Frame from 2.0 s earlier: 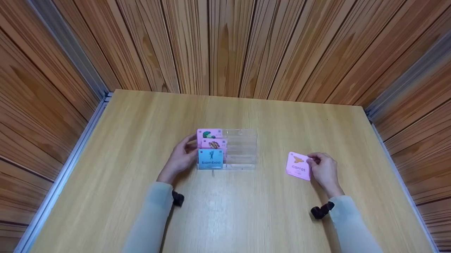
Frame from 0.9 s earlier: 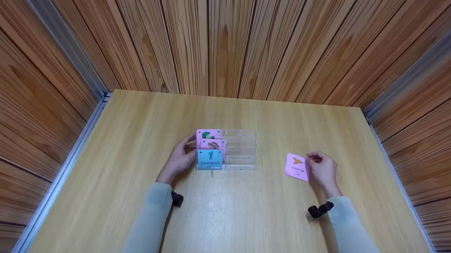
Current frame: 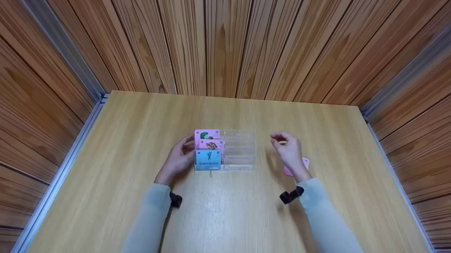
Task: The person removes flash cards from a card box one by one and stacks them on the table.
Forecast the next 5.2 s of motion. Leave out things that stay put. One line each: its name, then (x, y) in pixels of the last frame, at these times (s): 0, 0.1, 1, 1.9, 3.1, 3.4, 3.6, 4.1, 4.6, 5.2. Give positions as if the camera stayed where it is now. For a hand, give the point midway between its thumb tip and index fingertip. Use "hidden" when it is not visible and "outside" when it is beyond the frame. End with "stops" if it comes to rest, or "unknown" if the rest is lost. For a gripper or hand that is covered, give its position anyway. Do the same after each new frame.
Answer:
pink broccoli flash card: (207, 135) (207, 135) (207, 135) (208, 138) (233, 134) (252, 138) (268, 141) (298, 151) (296, 165) (296, 167)
right hand: (275, 138) (270, 136) (235, 132) (223, 137) (249, 128) (268, 131) (283, 134) (313, 145) (311, 157) (310, 160)

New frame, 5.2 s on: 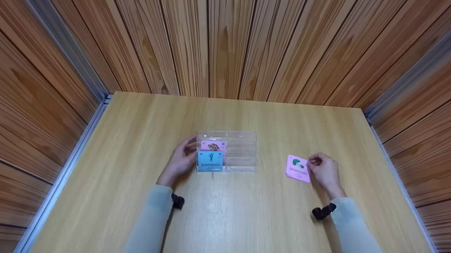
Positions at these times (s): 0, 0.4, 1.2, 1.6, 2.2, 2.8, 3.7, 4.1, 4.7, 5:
pink mushroom flash card: (214, 147) (214, 147) (214, 147) (214, 147) (214, 147) (212, 151) (231, 143) (253, 148) (287, 160) (296, 163)
right hand: (313, 162) (315, 160) (291, 148) (259, 149) (231, 146) (224, 152) (248, 140) (270, 143) (302, 154) (312, 157)

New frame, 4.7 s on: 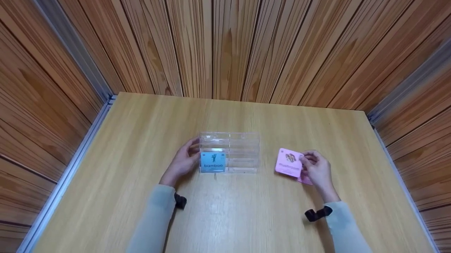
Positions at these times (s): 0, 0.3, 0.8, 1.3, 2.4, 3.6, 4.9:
pink mushroom flash card: (290, 162) (299, 165) (301, 170) stops
right hand: (304, 156) (315, 159) (315, 164) (316, 165) (304, 161) (229, 158) (229, 158)

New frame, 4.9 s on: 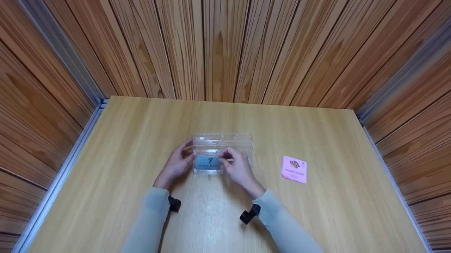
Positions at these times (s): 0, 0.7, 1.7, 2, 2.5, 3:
blue bamboo flash card: (207, 162) (231, 157) (290, 164) (297, 165) (295, 168) (294, 170)
right hand: (223, 159) (246, 150) (304, 155) (312, 157) (308, 161) (306, 162)

